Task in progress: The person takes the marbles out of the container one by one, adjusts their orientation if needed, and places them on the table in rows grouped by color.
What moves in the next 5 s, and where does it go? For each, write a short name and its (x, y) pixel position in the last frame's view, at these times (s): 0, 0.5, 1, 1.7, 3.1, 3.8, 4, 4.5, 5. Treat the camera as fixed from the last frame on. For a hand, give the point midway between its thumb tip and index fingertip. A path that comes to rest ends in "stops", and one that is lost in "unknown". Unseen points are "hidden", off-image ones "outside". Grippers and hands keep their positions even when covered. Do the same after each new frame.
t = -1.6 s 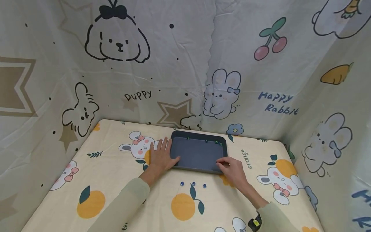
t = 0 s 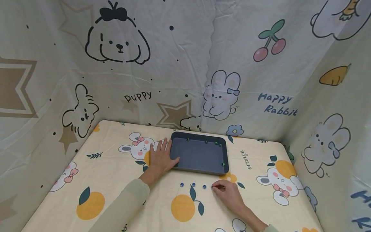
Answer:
right hand: (211, 185) (212, 185) (215, 172) (217, 144) (218, 143) (217, 142) (217, 142) (217, 141) (222, 144)

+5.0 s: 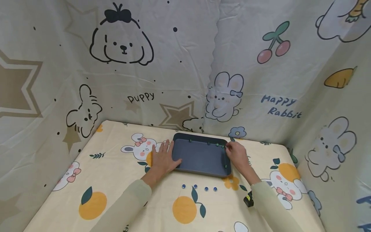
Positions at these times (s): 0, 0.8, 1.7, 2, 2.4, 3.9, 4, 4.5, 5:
blue glass marble: (226, 146) (233, 174) (226, 187) (224, 189) stops
right hand: (225, 146) (230, 174) (224, 186) (222, 187) (222, 187) (225, 177) (225, 174) (220, 165) (220, 163)

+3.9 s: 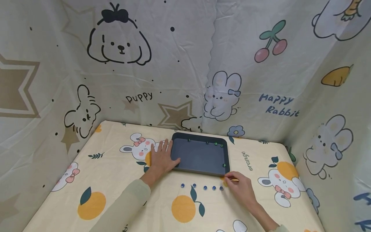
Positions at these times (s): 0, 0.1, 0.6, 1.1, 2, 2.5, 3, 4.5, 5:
green glass marble: (224, 165) (224, 165) hidden hidden hidden (207, 167) (188, 189) (178, 201) (178, 201)
right hand: (223, 176) (223, 173) (219, 164) (219, 162) (216, 160) (205, 166) (188, 186) (182, 182) (190, 149)

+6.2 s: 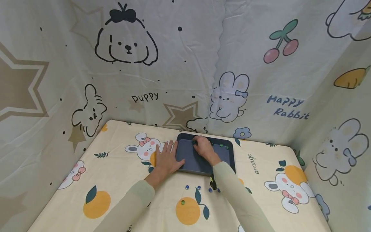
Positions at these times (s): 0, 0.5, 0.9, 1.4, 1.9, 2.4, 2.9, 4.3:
green glass marble: (194, 141) (196, 140) (199, 142) (201, 147) (203, 170) (198, 195) (197, 205) (195, 207)
right hand: (193, 142) (196, 141) (198, 142) (200, 147) (201, 171) (198, 195) (197, 205) (195, 205)

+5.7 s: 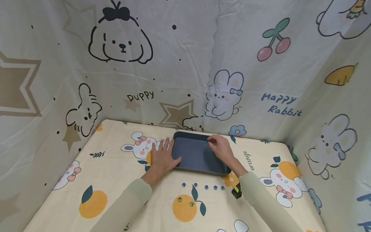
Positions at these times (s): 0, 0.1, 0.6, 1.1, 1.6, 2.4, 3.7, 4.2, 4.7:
green glass marble: hidden hidden (208, 141) (208, 143) (208, 151) (205, 186) (204, 201) stops
right hand: (207, 141) (207, 140) (207, 141) (208, 143) (207, 151) (203, 186) (202, 200) (207, 188) (215, 153)

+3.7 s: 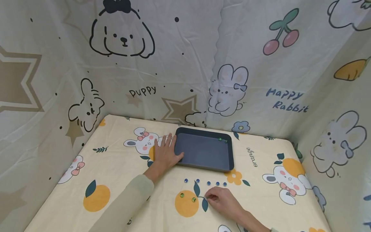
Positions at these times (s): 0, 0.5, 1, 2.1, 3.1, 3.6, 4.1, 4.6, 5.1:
green glass marble: (220, 139) (220, 139) (220, 139) (219, 139) (217, 148) (217, 170) (216, 191) (214, 196) (214, 198)
right hand: (204, 196) (209, 185) (218, 150) (216, 140) (215, 148) (216, 171) (214, 189) (212, 195) (211, 197)

